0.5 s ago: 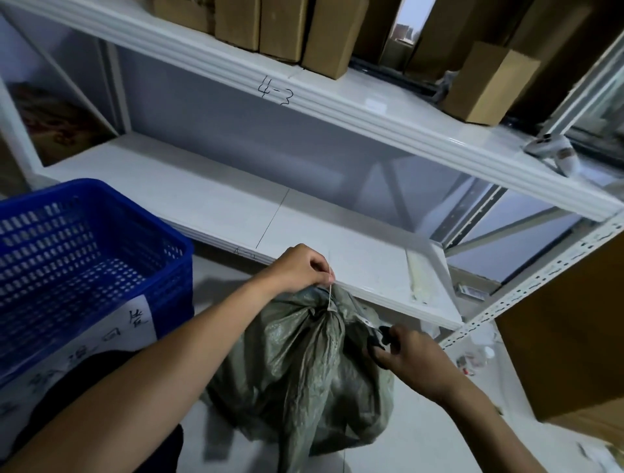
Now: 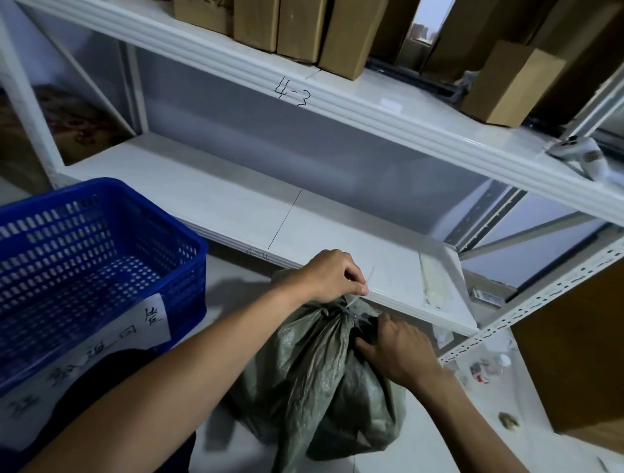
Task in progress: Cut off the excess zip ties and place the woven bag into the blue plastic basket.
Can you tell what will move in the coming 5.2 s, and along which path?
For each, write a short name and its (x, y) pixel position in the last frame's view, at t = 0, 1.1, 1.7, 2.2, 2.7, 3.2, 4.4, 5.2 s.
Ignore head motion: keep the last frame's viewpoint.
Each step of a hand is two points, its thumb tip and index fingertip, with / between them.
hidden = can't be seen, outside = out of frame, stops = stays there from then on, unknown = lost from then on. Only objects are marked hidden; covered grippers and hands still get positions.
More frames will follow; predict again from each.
green woven bag: (320, 382) (320, 382) (320, 382) (320, 382) (320, 382) (320, 382) (301, 365) (293, 355)
black-handled scissors: (363, 325) (393, 309) (394, 285) (372, 270) (359, 266) (357, 266) (362, 272) (362, 272)
white zip tie tail: (357, 295) (338, 260) (370, 289) hidden hidden hidden hidden hidden
left hand: (367, 290)/(364, 287) (336, 248)/(335, 253) (365, 276)/(362, 283) (358, 301)/(354, 307) (348, 292)/(353, 300) (340, 274)/(348, 284) (311, 330)/(335, 301) (335, 283)/(330, 269)
right hand: (354, 331)/(377, 324) (381, 327)/(387, 337) (393, 300)/(400, 306) (377, 278)/(382, 282) (363, 271)/(370, 273) (366, 270)/(373, 272) (344, 348)/(337, 310) (340, 252)/(333, 270)

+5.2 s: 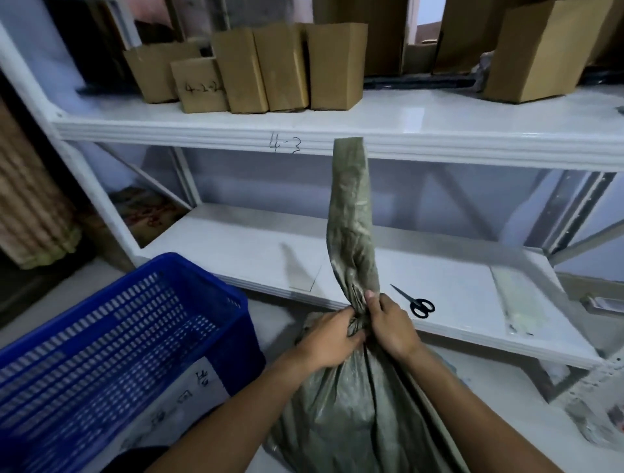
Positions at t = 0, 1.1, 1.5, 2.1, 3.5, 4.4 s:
green woven bag: (361, 405) (336, 324) hidden hidden (134, 376) (125, 379)
left hand: (367, 329)/(362, 311) (246, 213)/(253, 219) unknown
right hand: (368, 292)/(366, 313) (255, 168)/(258, 181) unknown

